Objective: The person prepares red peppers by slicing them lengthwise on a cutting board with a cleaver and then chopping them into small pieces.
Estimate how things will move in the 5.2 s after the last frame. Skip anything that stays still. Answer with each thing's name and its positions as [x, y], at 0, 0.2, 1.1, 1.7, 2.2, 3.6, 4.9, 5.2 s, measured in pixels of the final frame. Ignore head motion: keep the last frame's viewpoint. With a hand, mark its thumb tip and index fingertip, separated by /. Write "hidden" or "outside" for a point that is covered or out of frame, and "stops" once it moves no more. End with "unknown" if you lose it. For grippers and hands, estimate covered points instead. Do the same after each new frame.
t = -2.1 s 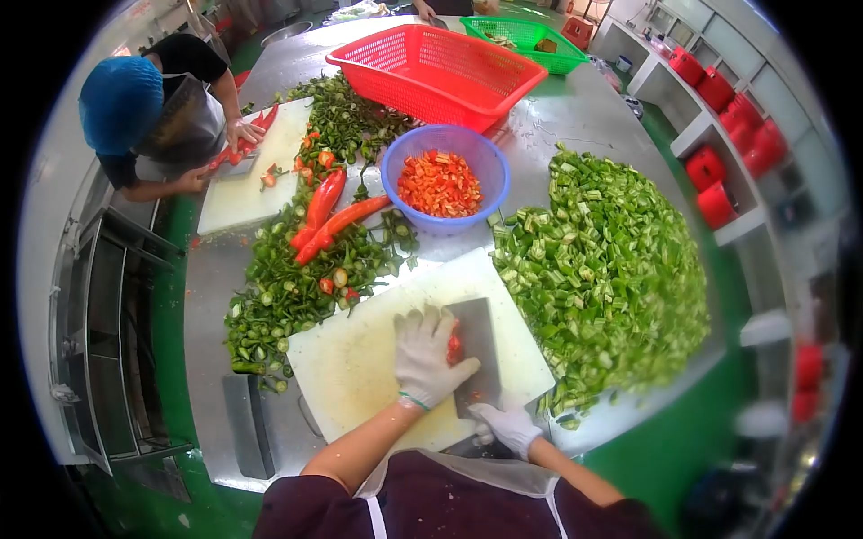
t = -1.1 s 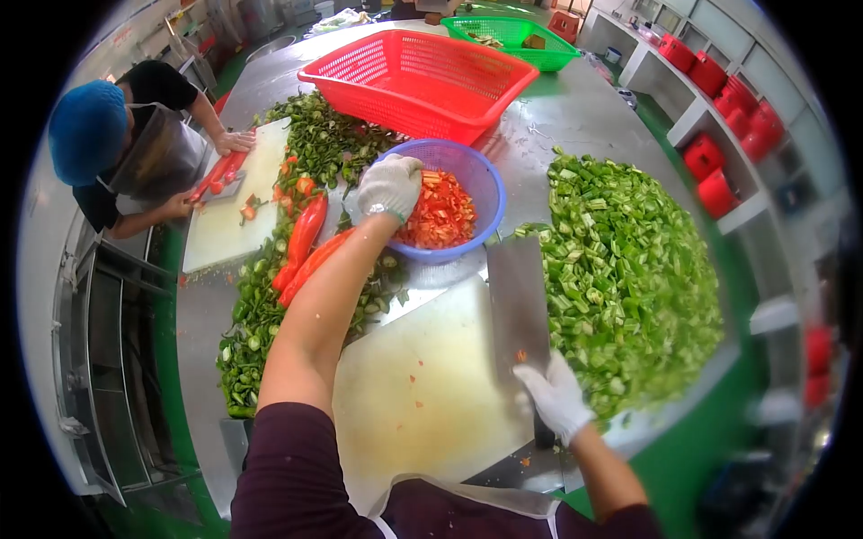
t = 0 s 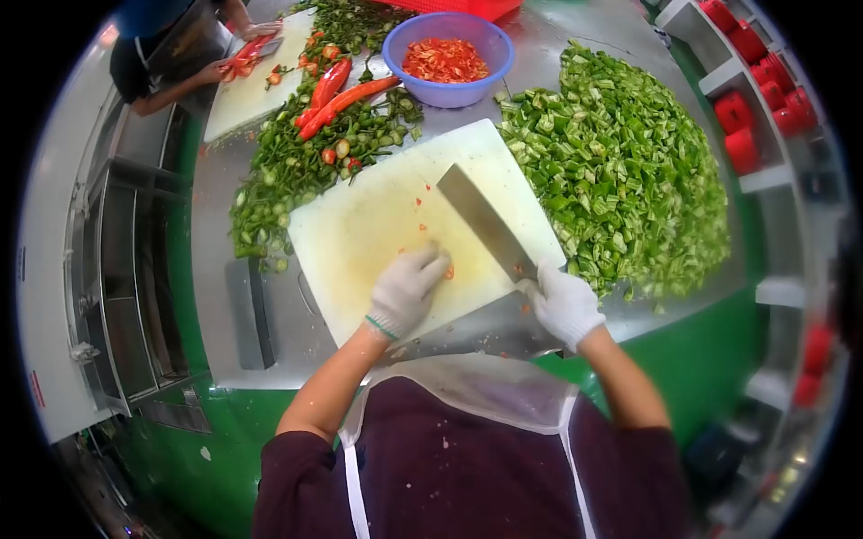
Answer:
steel cleaver: [488, 226] [479, 266] [462, 280] [495, 285] [507, 285] [478, 268] [519, 252] [521, 253]
left hand: [434, 276]/[443, 262] [403, 281]/[406, 269] [441, 284]/[442, 276] [450, 282]/[447, 265] [460, 277]/[452, 271] [450, 271]/[445, 266] [439, 225]/[439, 222] [455, 101]/[450, 101]
right hand: [525, 286]/[539, 278] [523, 318]/[536, 307] [516, 324]/[513, 308] [528, 343]/[538, 334] [536, 343]/[547, 337] [512, 316]/[526, 308] [534, 315]/[551, 315] [532, 317]/[550, 316]

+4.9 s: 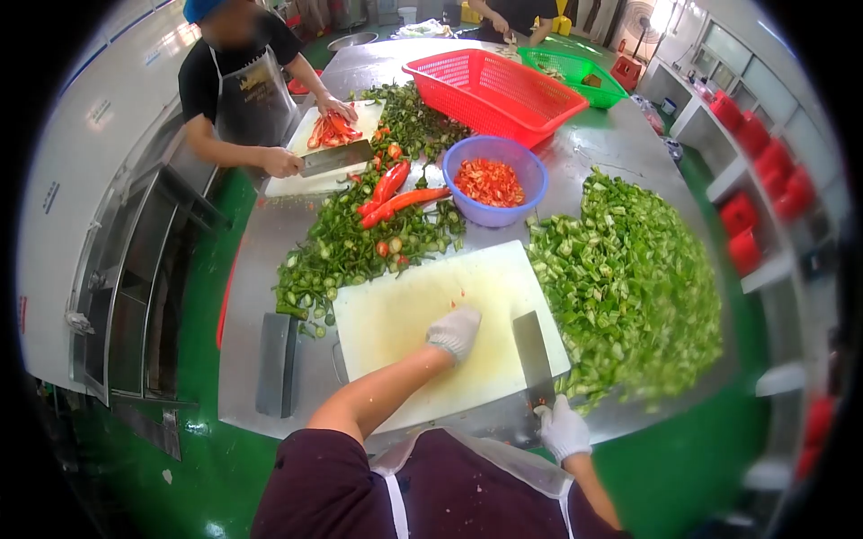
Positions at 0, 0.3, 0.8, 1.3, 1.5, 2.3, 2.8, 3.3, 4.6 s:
steel cleaver: [533, 356] [534, 357] [535, 355] [537, 357] [536, 356] [533, 348] [533, 356] [534, 356] [482, 340]
thick red pepper: [390, 183] [390, 183] [396, 172] [402, 162] [417, 187] [386, 296] [395, 357] [433, 377] [438, 376]
long slender red pepper: [401, 203] [401, 203] [401, 203] [401, 203] [421, 194] [413, 317] [456, 351] [456, 351] [434, 370]
left hand: [467, 326]/[467, 324] [499, 225]/[495, 224] [402, 174]/[393, 174] [400, 177]/[387, 171] [403, 200]/[398, 188] [400, 312]/[399, 303] [410, 378]/[405, 365] [443, 403]/[454, 363] [456, 375]/[442, 357]
right hand: [540, 408]/[554, 410] [537, 411]/[553, 411] [537, 408]/[551, 408] [536, 407]/[554, 409] [534, 407]/[552, 411] [539, 404]/[552, 405] [541, 409]/[554, 405] [541, 411]/[555, 401] [509, 394]/[518, 390]

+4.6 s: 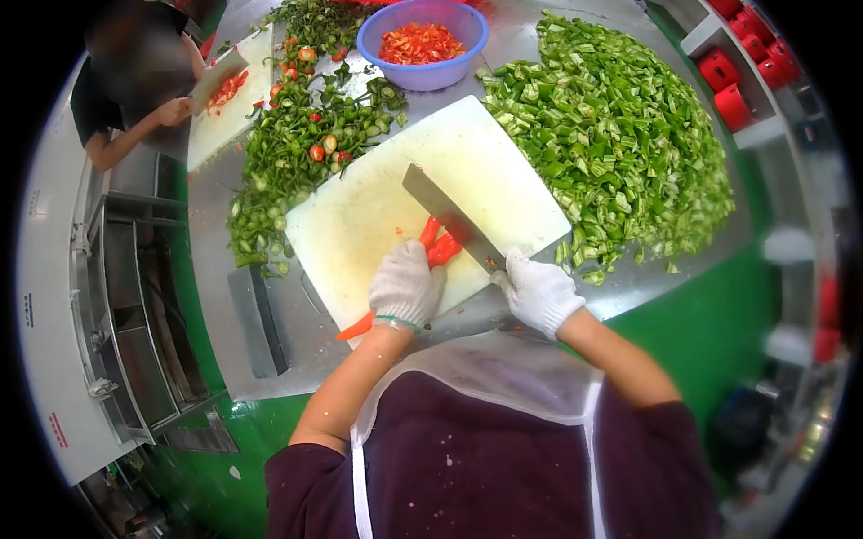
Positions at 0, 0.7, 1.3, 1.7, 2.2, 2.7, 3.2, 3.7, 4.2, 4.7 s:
steel cleaver: [453, 218] [449, 189] [525, 220] [540, 226] [531, 199] [506, 182] [471, 240] [439, 258] [396, 262] [480, 229]
thick red pepper: [418, 274] [417, 291] [404, 311] [414, 299] [440, 252] [441, 247] [437, 253] [421, 264] [415, 259] [416, 249]
long slender red pepper: [409, 269] [407, 278] [392, 294] [404, 280] [427, 236] [430, 234] [426, 236] [409, 246] [404, 238] [400, 224]
cut pepper stem ends: hidden [439, 219] [371, 157] hidden hidden hidden hidden hidden hidden hidden
left hand: [437, 268]/[414, 251] [434, 274]/[409, 258] [373, 160]/[359, 126] [412, 324]/[385, 284] [439, 278]/[414, 233] [437, 275]/[418, 234] [439, 274]/[415, 229] [417, 286]/[391, 242] [413, 287]/[377, 240] [413, 283]/[386, 243]
right hand: [502, 277]/[513, 269] [505, 250]/[505, 242] [550, 287]/[561, 279] [556, 284]/[556, 284] [530, 244]/[530, 243] [505, 226]/[509, 226] [485, 274]/[489, 277] [459, 296]/[463, 294] [421, 311]/[429, 314] [489, 283]/[498, 281]

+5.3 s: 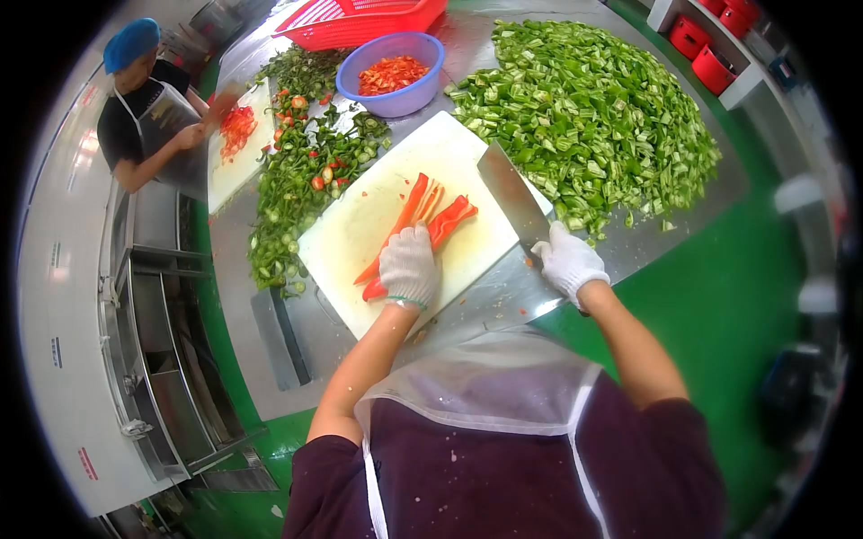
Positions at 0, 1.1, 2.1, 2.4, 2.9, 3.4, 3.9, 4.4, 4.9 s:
steel cleaver: [512, 197] [516, 194] [505, 200] [496, 196] [491, 199] stops
thick red pepper: [429, 243] [435, 241] [449, 236] [446, 238] [430, 249] stops
long slender red pepper: [405, 226] [389, 213] stops
left hand: [431, 253]/[415, 222] [441, 253]/[432, 231] [440, 255]/[433, 232] [434, 251]/[434, 244] [435, 245]/[433, 238] stops
right hand: [542, 245]/[552, 241] [529, 239]/[534, 241] [524, 250]/[528, 242] [518, 250]/[528, 240] [515, 254]/[527, 246] stops

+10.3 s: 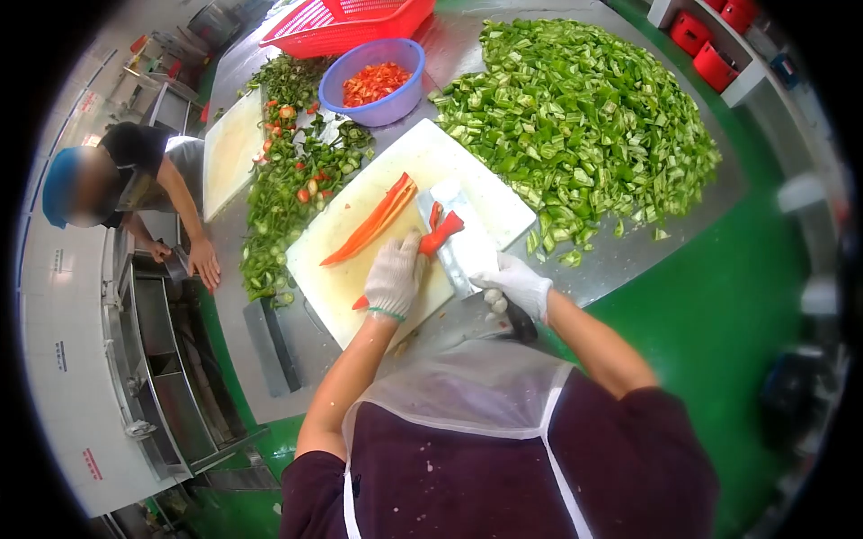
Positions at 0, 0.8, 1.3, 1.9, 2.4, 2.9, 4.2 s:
steel cleaver: [460, 240] [431, 267] [407, 313] [477, 240] [463, 225] [472, 218] [467, 216]
thick red pepper: [418, 252] [408, 261] [404, 264] [409, 253] [404, 286] [406, 289] [410, 282]
long slender red pepper: [374, 225] [374, 225] [374, 225] [374, 225] [374, 225] [372, 217] [380, 258]
left hand: [421, 258]/[415, 233] [400, 276]/[387, 251] [400, 283]/[375, 254] [400, 271]/[382, 247] [405, 309]/[389, 275] [355, 226]/[355, 217] [411, 282]/[388, 239]
right hand: [472, 278]/[473, 270] [454, 302]/[457, 299] [418, 337]/[425, 329] [494, 292]/[494, 281] [500, 274]/[514, 261] stops

